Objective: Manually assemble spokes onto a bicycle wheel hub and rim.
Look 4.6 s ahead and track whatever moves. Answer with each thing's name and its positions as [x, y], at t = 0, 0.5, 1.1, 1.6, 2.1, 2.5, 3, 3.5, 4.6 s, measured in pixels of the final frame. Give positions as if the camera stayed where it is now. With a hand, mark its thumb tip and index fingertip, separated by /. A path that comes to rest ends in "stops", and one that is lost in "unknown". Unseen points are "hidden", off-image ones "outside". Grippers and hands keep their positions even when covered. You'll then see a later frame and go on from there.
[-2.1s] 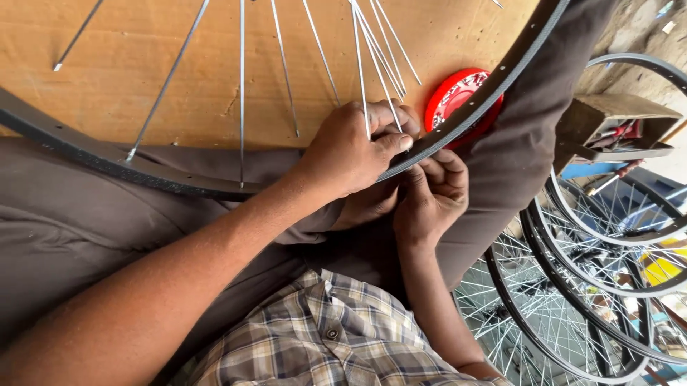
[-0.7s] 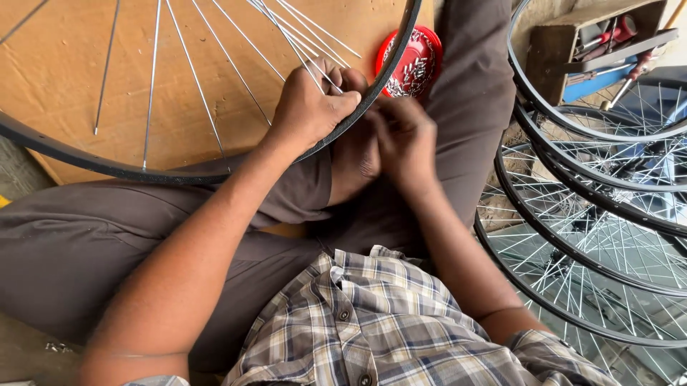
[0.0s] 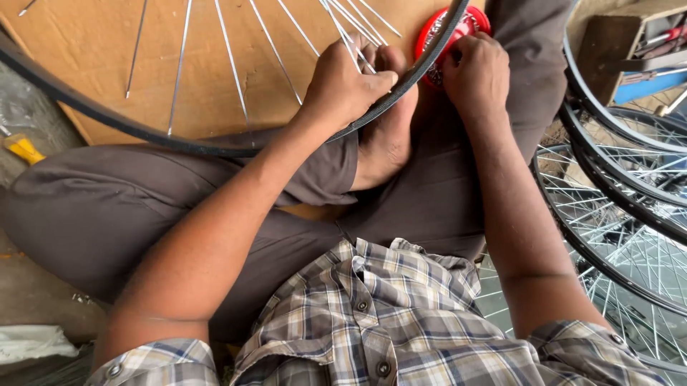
left hand: [388, 80]/[367, 75] [384, 82]/[368, 70] [392, 75]/[379, 63] [386, 80]/[380, 67] [386, 79]/[373, 72] [389, 78]/[370, 72] [392, 82]/[370, 67] [396, 84]/[381, 62] [360, 62]/[353, 65]
right hand: [451, 57]/[454, 52] [456, 60]/[459, 57] [395, 107]/[397, 99] [394, 97]/[397, 96] [394, 100]/[399, 97] [393, 99]/[399, 97] [395, 100]/[401, 98] [396, 103]/[405, 104] [372, 119]/[373, 112]

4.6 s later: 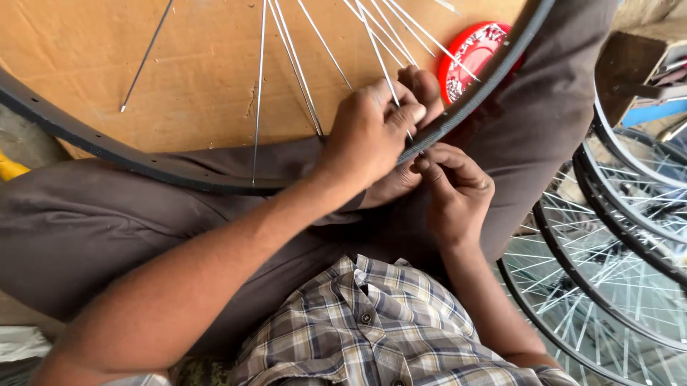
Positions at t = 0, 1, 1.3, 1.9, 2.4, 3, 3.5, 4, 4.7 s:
black bicycle wheel with hub and loose spokes: [279, 59] [286, 46] [293, 24] outside outside outside [308, 30] [301, 80] [309, 61]
left hand: [422, 108]/[412, 109] [423, 141]/[413, 129] [436, 134]/[413, 132] [433, 137]/[413, 136] [434, 133]/[414, 131] [432, 135]/[409, 138] [412, 150]/[402, 135] [233, 202]/[254, 190] [115, 141]/[124, 110]
right hand: [421, 164]/[422, 157] [419, 152]/[423, 149] [425, 152]/[428, 152] [423, 153]/[430, 153] [424, 149]/[429, 148] [425, 147]/[428, 144] [467, 145]/[466, 107] [337, 199]/[317, 191] [340, 204]/[331, 196]

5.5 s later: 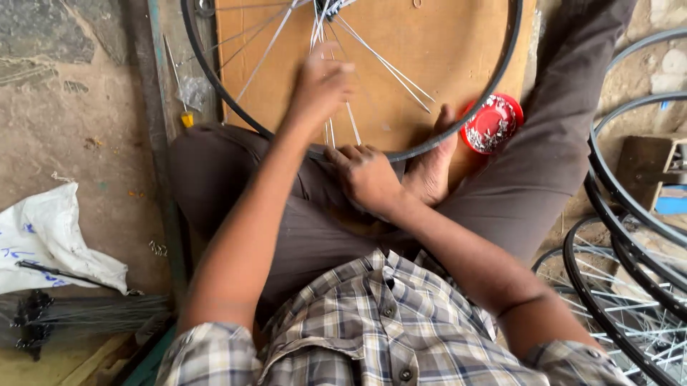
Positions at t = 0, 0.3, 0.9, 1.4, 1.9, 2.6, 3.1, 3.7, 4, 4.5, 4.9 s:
black bicycle wheel with hub and loose spokes: [343, 32] [335, 21] [347, 4] [363, 9] [355, 20] [342, 68] [341, 75] [331, 65] [328, 54] [329, 54] [351, 35]
left hand: [352, 68]/[338, 46] [371, 14]/[369, 6] [385, 10]/[392, 17] [398, 16]/[388, 24] [398, 27]/[410, 37] [407, 85]/[414, 85] [416, 92]/[422, 92] [431, 109]/[436, 114] [427, 114]/[432, 111] [431, 117]/[436, 114] [435, 118]/[437, 123]
right hand: [341, 173]/[328, 150] [365, 146]/[357, 124] outside outside [448, 138]/[447, 133] [493, 97]/[489, 93] [485, 85]/[481, 78] [479, 97]/[480, 95] [497, 113]/[490, 107] [444, 143]/[449, 144] [448, 145]/[455, 143]

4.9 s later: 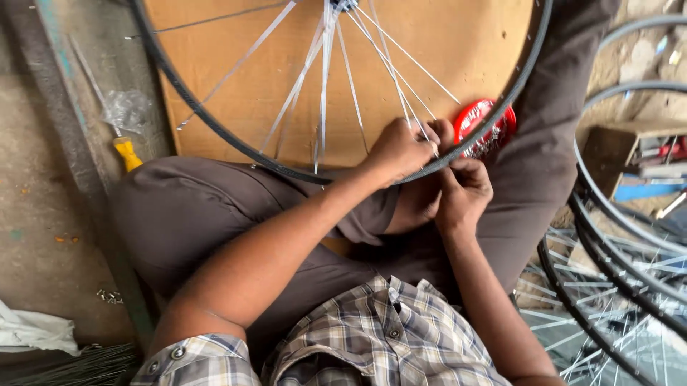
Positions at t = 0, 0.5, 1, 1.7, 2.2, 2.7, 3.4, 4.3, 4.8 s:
black bicycle wheel with hub and loose spokes: [341, 38] outside outside outside outside outside outside [366, 27] [367, 43]
left hand: [433, 143]/[435, 147] [437, 152]/[437, 153] [428, 138]/[431, 140] [438, 138]/[435, 125] [429, 129]/[418, 117] [424, 124]/[416, 104] [402, 131]/[395, 111] [412, 138]/[404, 124] [410, 137]/[403, 123]
right hand: [442, 167]/[451, 167] [451, 162]/[460, 154] outside [461, 150]/[456, 154] [434, 142]/[431, 146] [443, 146]/[452, 139] [623, 205]/[619, 204] [518, 178]/[515, 173] [505, 177]/[503, 171]

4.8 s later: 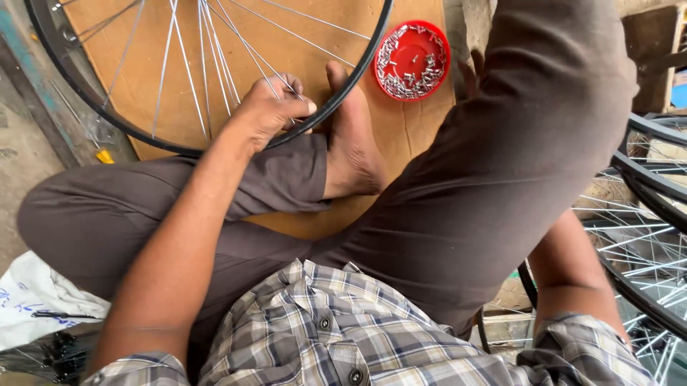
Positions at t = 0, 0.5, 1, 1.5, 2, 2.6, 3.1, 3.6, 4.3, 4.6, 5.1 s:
black bicycle wheel with hub and loose spokes: [204, 32] [197, 28] [190, 23] [192, 20] [189, 4] outside outside outside outside outside outside
left hand: [310, 105]/[299, 92] [297, 108]/[287, 94] [288, 116]/[280, 107] [289, 112]/[280, 101] [291, 108]/[286, 101] [297, 114]/[290, 108] [298, 116]/[296, 105] [301, 108]/[298, 104] [295, 99]/[293, 98] [291, 103]/[286, 91] [294, 103]/[288, 88]
right hand: [504, 102]/[499, 95] [507, 95]/[505, 84] [519, 101]/[518, 87] [540, 133]/[541, 118] [575, 187]/[580, 170] [589, 216]/[597, 195] [545, 137]/[547, 109] [493, 38]/outside [275, 101]/[279, 105] [282, 117]/[282, 116] [305, 119]/[309, 119]

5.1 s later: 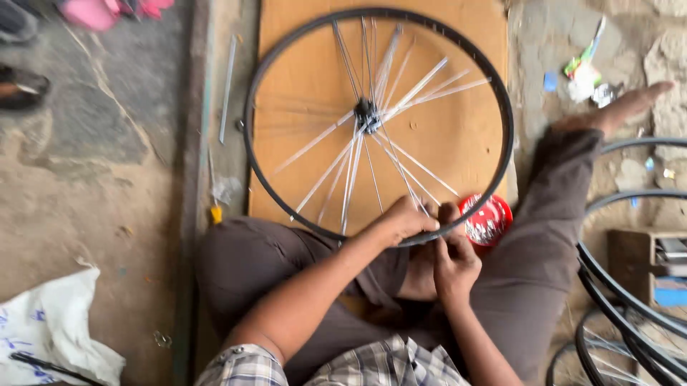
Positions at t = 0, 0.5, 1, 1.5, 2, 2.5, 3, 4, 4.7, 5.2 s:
black bicycle wheel with hub and loose spokes: [372, 120] [375, 119] [373, 117] [373, 125] [370, 129] [366, 124] [364, 122] [380, 114] [366, 101] [389, 126]
left hand: [435, 222]/[431, 211] [437, 222]/[435, 212] [437, 221]/[432, 213] [438, 219]/[435, 210] [444, 216]/[437, 207] [444, 202]/[436, 212] [440, 215]/[434, 212] [444, 217]/[432, 206] [430, 203]/[416, 193] [419, 212]/[417, 210]
right hand: [440, 235]/[441, 236] [443, 234]/[443, 235] [441, 233]/[442, 236] [443, 230]/[444, 231] [449, 227]/[448, 227] [448, 225]/[448, 225] [450, 225]/[451, 226] [447, 232]/[449, 234] [432, 213]/[431, 214] [466, 212]/[466, 216]

